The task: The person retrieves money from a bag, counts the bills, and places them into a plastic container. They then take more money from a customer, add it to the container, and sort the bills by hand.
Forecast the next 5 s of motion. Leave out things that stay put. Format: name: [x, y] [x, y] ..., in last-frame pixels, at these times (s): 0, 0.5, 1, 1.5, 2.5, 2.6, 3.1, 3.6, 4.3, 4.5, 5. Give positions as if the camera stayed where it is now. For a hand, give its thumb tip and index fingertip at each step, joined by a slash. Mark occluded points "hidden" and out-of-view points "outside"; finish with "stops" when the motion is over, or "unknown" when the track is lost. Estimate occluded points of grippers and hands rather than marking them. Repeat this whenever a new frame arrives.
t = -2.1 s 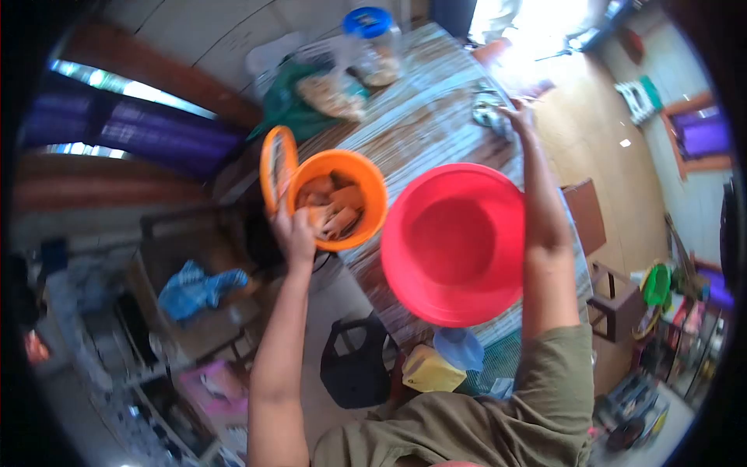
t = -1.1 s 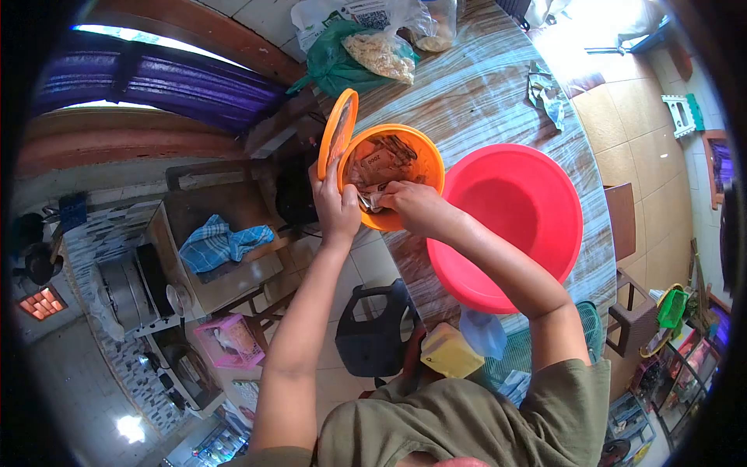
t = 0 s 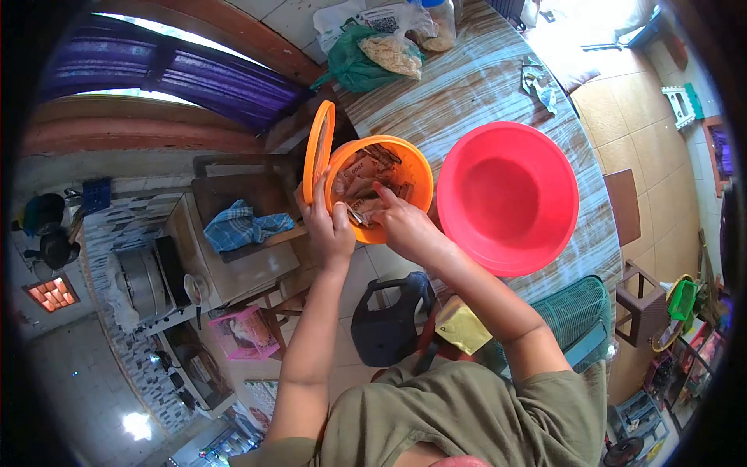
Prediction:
orange plastic tub: [378, 188] [368, 221] [368, 237] [378, 242] [384, 250] [385, 260] [387, 322] [369, 350] [370, 363] [369, 368] [368, 385]
orange printed lid: [317, 152] [301, 183] [300, 202] [303, 205] [320, 204] [321, 213] [331, 287] [317, 323] [323, 336] [322, 342] [327, 362]
left hand: [337, 202]/[327, 168] [324, 242]/[313, 204] [326, 262]/[311, 220] [333, 266]/[317, 227] [340, 269]/[323, 234] [340, 279]/[322, 243] [341, 341]/[327, 305] [325, 368]/[312, 335] [330, 376]/[320, 346] [329, 379]/[320, 350] [331, 394]/[325, 369]
right hand: [389, 226]/[376, 217] [376, 250]/[366, 237] [374, 271]/[368, 259] [376, 269]/[366, 249] [366, 263]/[366, 260] [366, 270]/[366, 266] [365, 318]/[367, 302] [349, 352]/[351, 331] [350, 350]/[353, 336] [344, 337]/[348, 322] [345, 355]/[346, 345]

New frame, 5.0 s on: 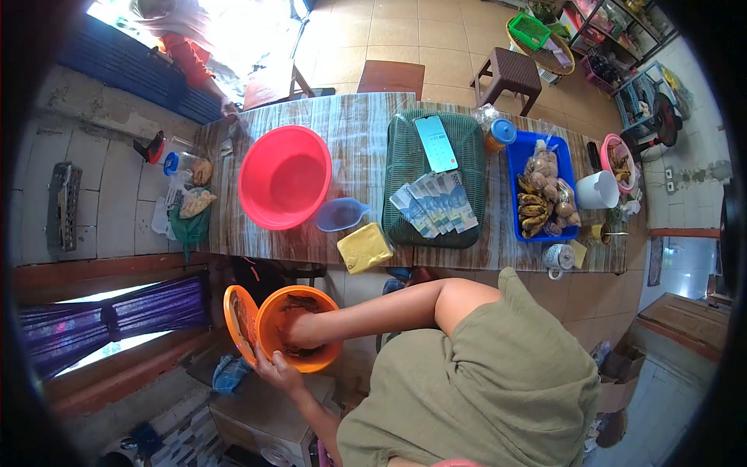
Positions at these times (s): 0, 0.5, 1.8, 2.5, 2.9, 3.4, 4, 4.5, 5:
orange plastic tub: [299, 328] [301, 333] [289, 320] [240, 284] [237, 276] [232, 265] [223, 265] [230, 263] [232, 254]
orange printed lid: [243, 326] [246, 327] [235, 316] [203, 283] [204, 281] [200, 271] [192, 274] [200, 268] [195, 259]
pale grey banknote: hidden hidden hidden [241, 271] [231, 239] [229, 276] [241, 291] [243, 276] [245, 260]
folded brownish banknotes: hidden hidden hidden hidden [242, 273] [230, 269] [217, 263] [211, 254] [205, 246]
left hand: [277, 351]/[256, 337] [277, 354]/[258, 340] [266, 340]/[250, 325] [222, 304]/[211, 292] [222, 298]/[213, 289] [218, 288]/[207, 278] [212, 291]/[199, 279] [220, 288]/[206, 275] [211, 274]/[202, 268]
right hand: [296, 338]/[293, 333] [307, 352]/[303, 349] [276, 320]/[275, 321] [229, 257]/[233, 260] [226, 225]/[225, 225] [236, 262]/[227, 267] [255, 282]/[252, 282] [235, 281]/[234, 281] [204, 229]/[201, 227]

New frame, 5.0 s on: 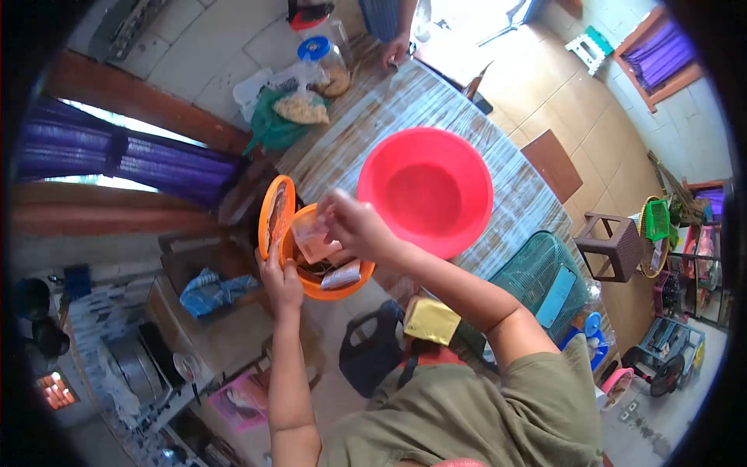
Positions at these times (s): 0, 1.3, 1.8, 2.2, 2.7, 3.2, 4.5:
orange plastic tub: [329, 253] [323, 189] [322, 188] [322, 188] [321, 190] [326, 174] [327, 170]
orange printed lid: [277, 218] [282, 179] [282, 177] [283, 176] [282, 177] [285, 172] [326, 167]
folded brownish banknotes: [315, 241] [493, 17] [487, 20] hidden hidden hidden hidden
left hand: [287, 256]/[279, 235] [299, 201]/[291, 190] [299, 200]/[294, 190] [299, 199]/[293, 188] [299, 200]/[292, 191] [303, 184]/[297, 177] [307, 180]/[288, 167]
right hand: [327, 217]/[326, 212] [489, 12]/[494, 18] [479, 14]/[489, 20] [475, 29]/[475, 32] [472, 106]/[467, 109] [471, 106]/[469, 108] [331, 135]/[334, 122]

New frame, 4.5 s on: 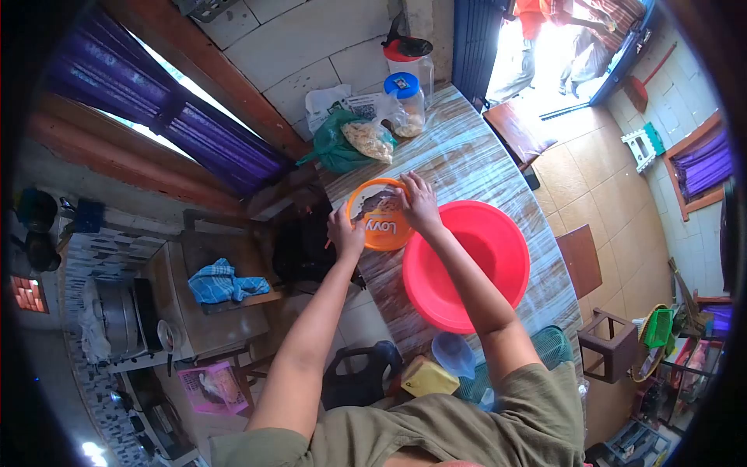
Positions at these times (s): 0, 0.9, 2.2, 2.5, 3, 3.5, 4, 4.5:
orange plastic tub: [382, 217] [384, 217] [382, 214] [382, 214] [303, 343] outside outside outside
orange printed lid: [382, 214] [383, 214] [381, 212] [381, 213] [303, 344] outside outside outside
left hand: [358, 219]/[343, 199] [361, 188]/[359, 194] [357, 182]/[348, 196] [356, 183]/[349, 197] [280, 314]/[264, 313] outside outside outside
right hand: [398, 185]/[404, 173] [399, 183]/[407, 186] [366, 181]/[379, 173] [374, 196]/[370, 174] [296, 309]/[320, 297] outside outside outside

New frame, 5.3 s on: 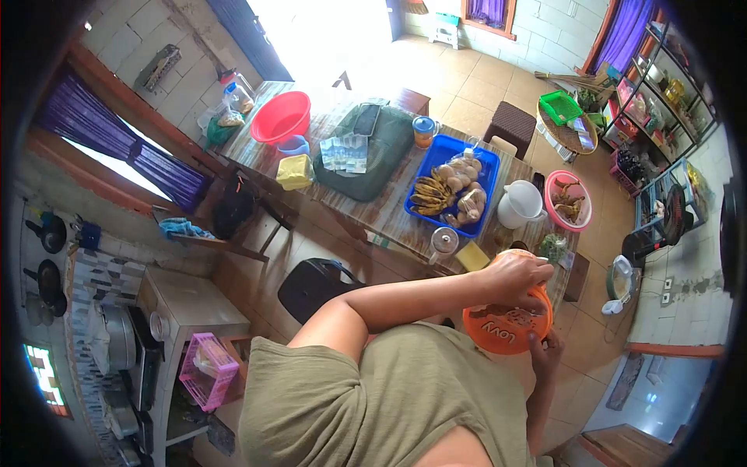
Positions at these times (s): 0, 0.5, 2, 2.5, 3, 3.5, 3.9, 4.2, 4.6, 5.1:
orange plastic tub: [509, 301] [488, 273] [515, 262] [486, 299] [482, 323] [474, 329] [481, 330] [496, 306] [517, 343] [519, 394]
orange printed lid: [508, 315] [485, 287] [517, 275] [484, 314] [481, 337] [472, 346] [478, 345] [497, 331] [516, 360] [513, 409]
left hand: [539, 307]/[536, 279] [507, 264]/[488, 238] [517, 253]/[490, 245] [497, 306]/[508, 287] [487, 338]/[497, 316] [483, 347]/[492, 324] [488, 340]/[496, 317] [518, 314]/[527, 286] [528, 348]/[541, 327] [569, 373]/[566, 355]
right hand: [531, 331]/[533, 325] [513, 305]/[518, 309] [520, 303]/[520, 288] [511, 324]/[519, 313] [499, 329]/[513, 320] [488, 333]/[504, 326] [505, 339]/[519, 326] [546, 328]/[567, 307] [537, 359]/[534, 354] [538, 405]/[545, 402]

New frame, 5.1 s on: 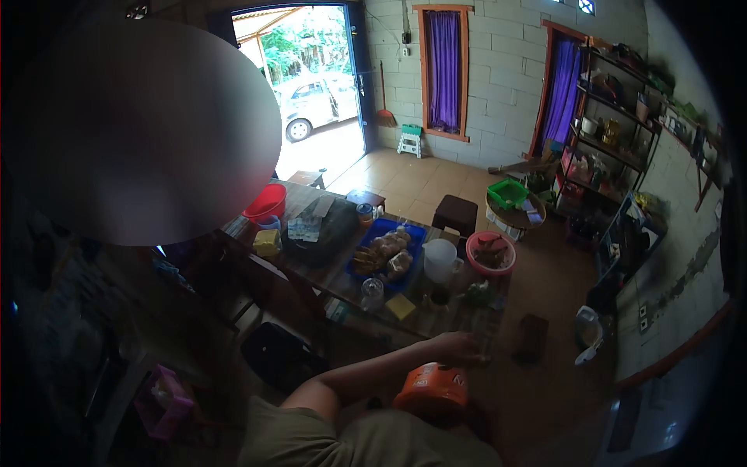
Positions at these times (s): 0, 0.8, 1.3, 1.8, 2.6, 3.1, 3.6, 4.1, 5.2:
orange plastic tub: [433, 391] [466, 438] [460, 422] [438, 407] [484, 426] outside outside [649, 446] [695, 376]
orange printed lid: [431, 409] [465, 454] [458, 438] [437, 423] [478, 440] outside outside [649, 446] [695, 378]
left hand: [480, 360]/[476, 350] [487, 408]/[478, 406] [488, 392]/[482, 390] [457, 376]/[451, 377] [505, 397]/[499, 396] [495, 388]/[486, 388] [595, 411]/[592, 409] [690, 378]/[691, 378] [688, 372]/[684, 377]
right hand: [462, 405]/[469, 402] [491, 461]/[506, 442] [482, 451]/[486, 443] [469, 433]/[472, 421] [506, 451]/[510, 439] outside outside [647, 453]/[643, 455] unknown

